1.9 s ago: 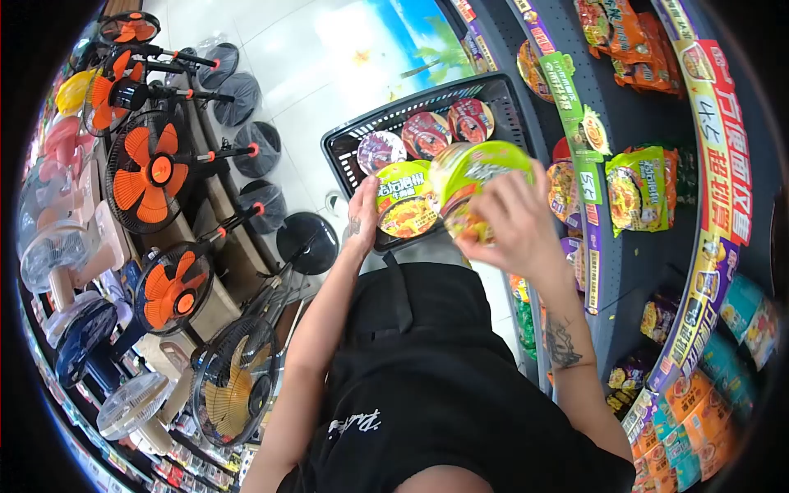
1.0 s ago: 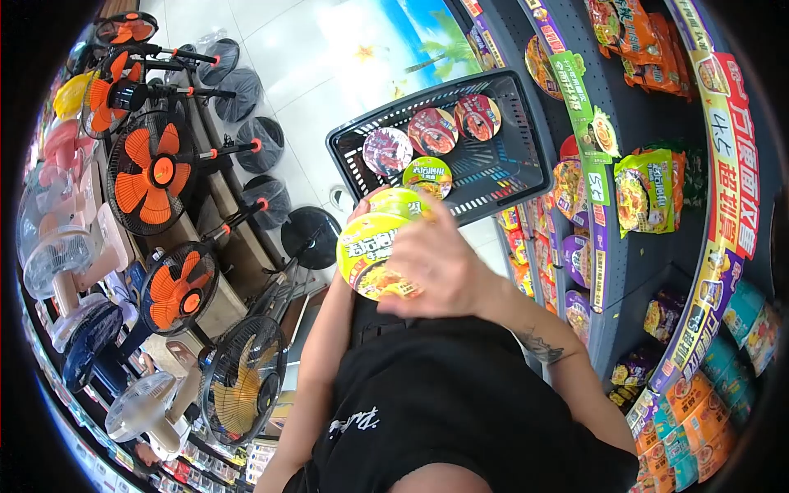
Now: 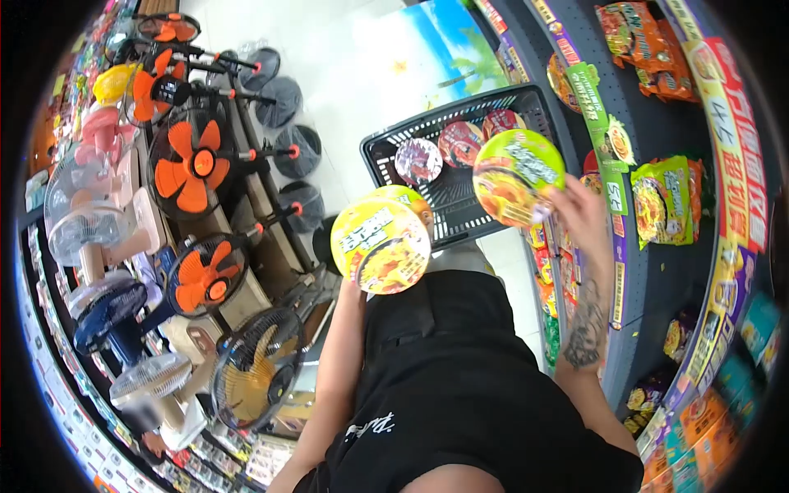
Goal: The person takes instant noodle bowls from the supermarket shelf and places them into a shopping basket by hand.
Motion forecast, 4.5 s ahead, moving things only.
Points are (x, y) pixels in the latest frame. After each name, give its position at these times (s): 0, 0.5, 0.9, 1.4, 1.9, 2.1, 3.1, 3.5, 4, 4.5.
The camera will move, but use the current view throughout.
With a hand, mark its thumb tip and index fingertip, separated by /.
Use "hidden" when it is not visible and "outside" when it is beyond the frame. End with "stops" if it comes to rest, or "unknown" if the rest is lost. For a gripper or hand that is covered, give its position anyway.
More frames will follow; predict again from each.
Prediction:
green instant noodle bowl: (408, 206) hidden hidden hidden hidden hidden (570, 358) (570, 358) (576, 359) (678, 452)
green instant noodle bowl: (380, 245) (438, 266) (491, 285) (557, 309) (544, 294) (540, 287) (660, 416) hidden hidden hidden
green instant noodle bowl: (519, 177) (483, 271) (518, 282) (676, 476) (735, 380) (736, 374) (731, 366) stops
left hand: (378, 212)/(397, 204) (445, 198)/(465, 196) (493, 250)/(515, 247) (581, 324)/(595, 326) (556, 316)/(568, 313) (558, 309)/(567, 306) (615, 344)/(614, 340) (601, 352)/(595, 353) (597, 363)/(597, 350) unknown
right hand: (549, 193)/(544, 180) (536, 365)/(534, 333) (502, 465)/(561, 472) outside unknown

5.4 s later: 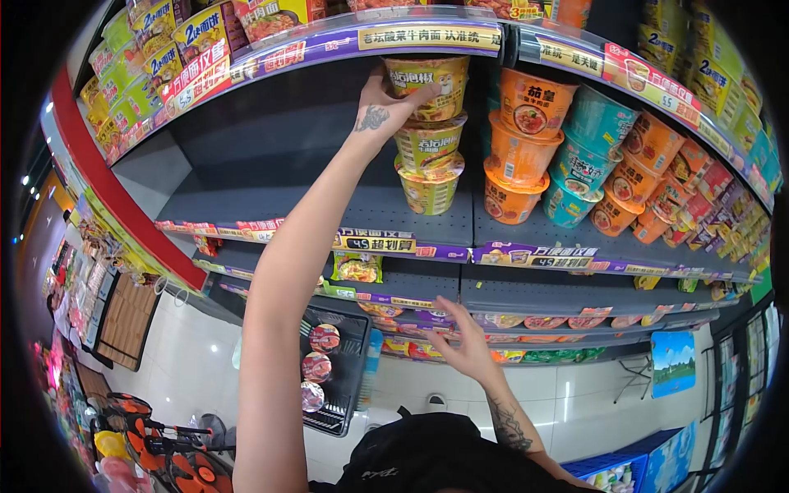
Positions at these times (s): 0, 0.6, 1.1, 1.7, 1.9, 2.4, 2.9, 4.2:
green instant noodle bowl: (429, 86) (447, 91) stops
red instant noodle bowl: (311, 397) (311, 397) (311, 397) (311, 397) (314, 399) (293, 392) (289, 409) hidden
left hand: (439, 91)/(404, 69) (297, 216)/(278, 185) (264, 420)/(273, 414) (280, 425)/(289, 420) (282, 415)/(288, 409) (280, 399)/(289, 395) (271, 418)/(281, 413) unknown
right hand: (431, 335)/(442, 297) (382, 356)/(379, 342) (319, 398)/(324, 397) (322, 395)/(328, 397) (325, 395)/(333, 397) (305, 381)/(315, 383) (323, 369)/(327, 367) (304, 347)/(314, 350)

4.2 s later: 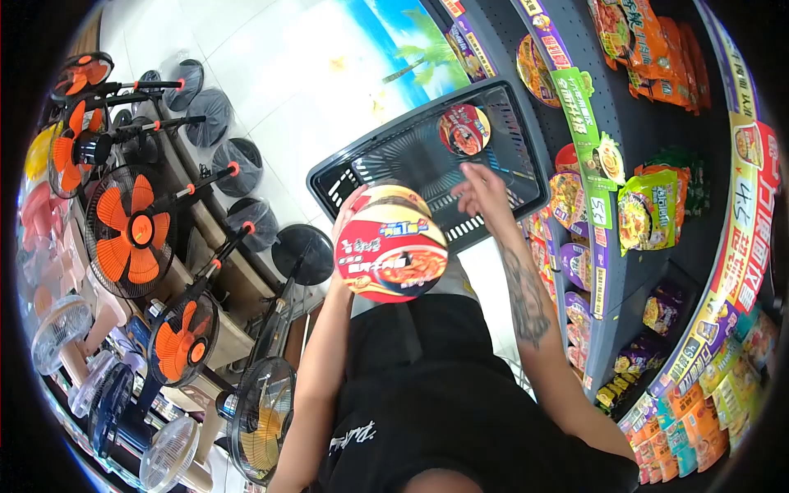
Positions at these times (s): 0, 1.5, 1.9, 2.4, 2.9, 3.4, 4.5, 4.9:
red instant noodle bowl: (465, 129) (500, 305) (613, 377) hidden (763, 291) stops
right hand: (470, 169)/(464, 166) outside/(606, 469) outside unknown

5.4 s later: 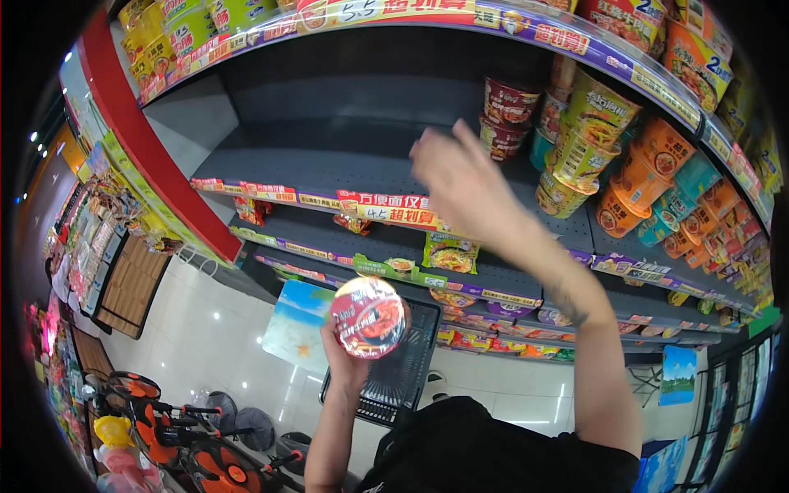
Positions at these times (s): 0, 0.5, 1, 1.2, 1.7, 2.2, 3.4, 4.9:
red instant noodle bowl: (369, 318) (382, 267) (470, 90) (505, 61) (511, 62) stops
black shopping basket: (383, 360) (383, 360) (383, 360) (383, 360) (381, 356) (380, 358) (372, 338) (366, 342)
left hand: (331, 315)/(354, 300) (336, 266)/(363, 258) (336, 297)/(374, 280) (343, 325)/(378, 315) (336, 388)/(340, 390) (373, 412)/(358, 416) (297, 353)/(286, 332) (297, 355)/(293, 343)
right hand: (442, 192)/(433, 169) (408, 318)/(387, 289) (478, 115)/(472, 71) (500, 74)/(503, 42) (502, 74)/(506, 55) (404, 346)/(389, 324) (419, 386)/(427, 380) (413, 383)/(421, 385)

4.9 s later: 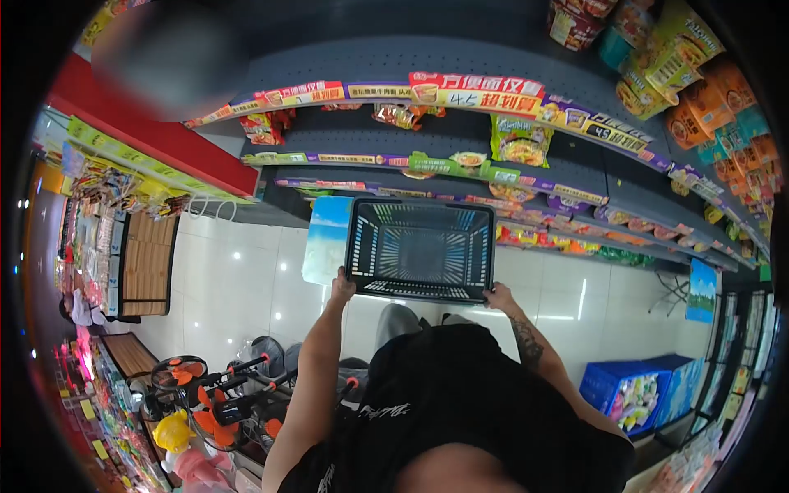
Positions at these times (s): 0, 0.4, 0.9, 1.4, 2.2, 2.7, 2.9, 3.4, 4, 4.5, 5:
red instant noodle bowl: outside outside outside outside (631, 7) (579, 182) (421, 243) (384, 242) (389, 237) stops
red instant noodle bowl: (592, 6) (592, 6) (592, 6) outside (567, 9) (487, 156) (389, 226) (359, 298) (317, 310) (344, 297) (417, 272)
red instant noodle bowl: (573, 27) (573, 27) (573, 27) (576, 32) (528, 20) (445, 151) (385, 219) (360, 264) (334, 281) (357, 270) (379, 272)
left hand: (351, 281)/(343, 268) (352, 278)/(348, 272) (575, 38)/outside (592, 32)/outside (536, 61)/outside (453, 217)/(428, 94) (409, 271)/(386, 195) (361, 314)/(340, 275) (337, 320)/(317, 288) (350, 311)/(337, 276) (386, 299)/(371, 253)
right hand: (482, 290)/(489, 291) (472, 308)/(479, 309) (484, 303)/(490, 302) (531, 286)/(528, 285) (583, 40)/(627, 27) (499, 291)/(572, 221) (428, 345)/(477, 244) (428, 245)/(428, 236) (397, 239)/(401, 242) (404, 241)/(398, 247) (437, 276)/(438, 266)

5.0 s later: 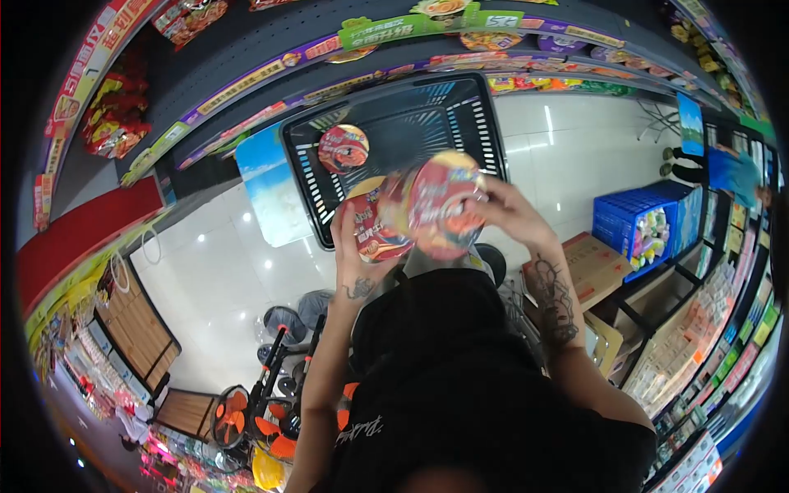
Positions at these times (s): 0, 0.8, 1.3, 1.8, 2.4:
red instant noodle bowl: (434, 206) (393, 134) stops
red instant noodle bowl: (371, 222) (346, 262) (422, 204) (441, 133) (441, 127)
left hand: (399, 252)/(347, 204) (373, 276)/(307, 250) (436, 237)/(399, 179) (402, 244)/(379, 210) (387, 264)/(369, 236)
right hand: (468, 201)/(456, 180) (401, 137)/(405, 133) (443, 188)/(433, 190) (445, 133)/(443, 139) (439, 136)/(440, 142)

